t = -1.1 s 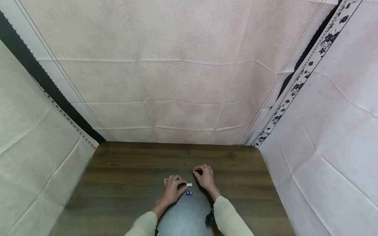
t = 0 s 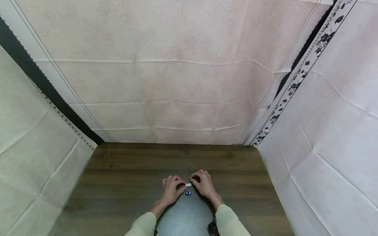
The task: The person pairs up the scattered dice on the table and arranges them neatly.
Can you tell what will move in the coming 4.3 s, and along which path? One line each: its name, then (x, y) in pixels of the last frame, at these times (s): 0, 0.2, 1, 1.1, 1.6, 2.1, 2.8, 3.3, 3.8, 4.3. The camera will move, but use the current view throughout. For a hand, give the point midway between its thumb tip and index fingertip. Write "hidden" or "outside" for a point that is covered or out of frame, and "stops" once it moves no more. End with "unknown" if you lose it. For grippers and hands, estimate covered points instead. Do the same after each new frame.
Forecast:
left hand: (186, 186) (186, 186) (185, 186) (185, 186) (185, 186) (184, 186) (180, 175) (179, 169) (180, 166) (181, 165)

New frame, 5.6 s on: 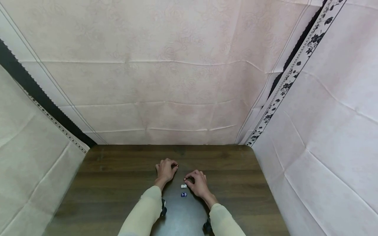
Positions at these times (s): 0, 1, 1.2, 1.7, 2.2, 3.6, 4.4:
small red die: (177, 165) (178, 173) (179, 176) (181, 179) stops
left hand: (176, 166) (178, 174) (179, 177) (180, 180) stops

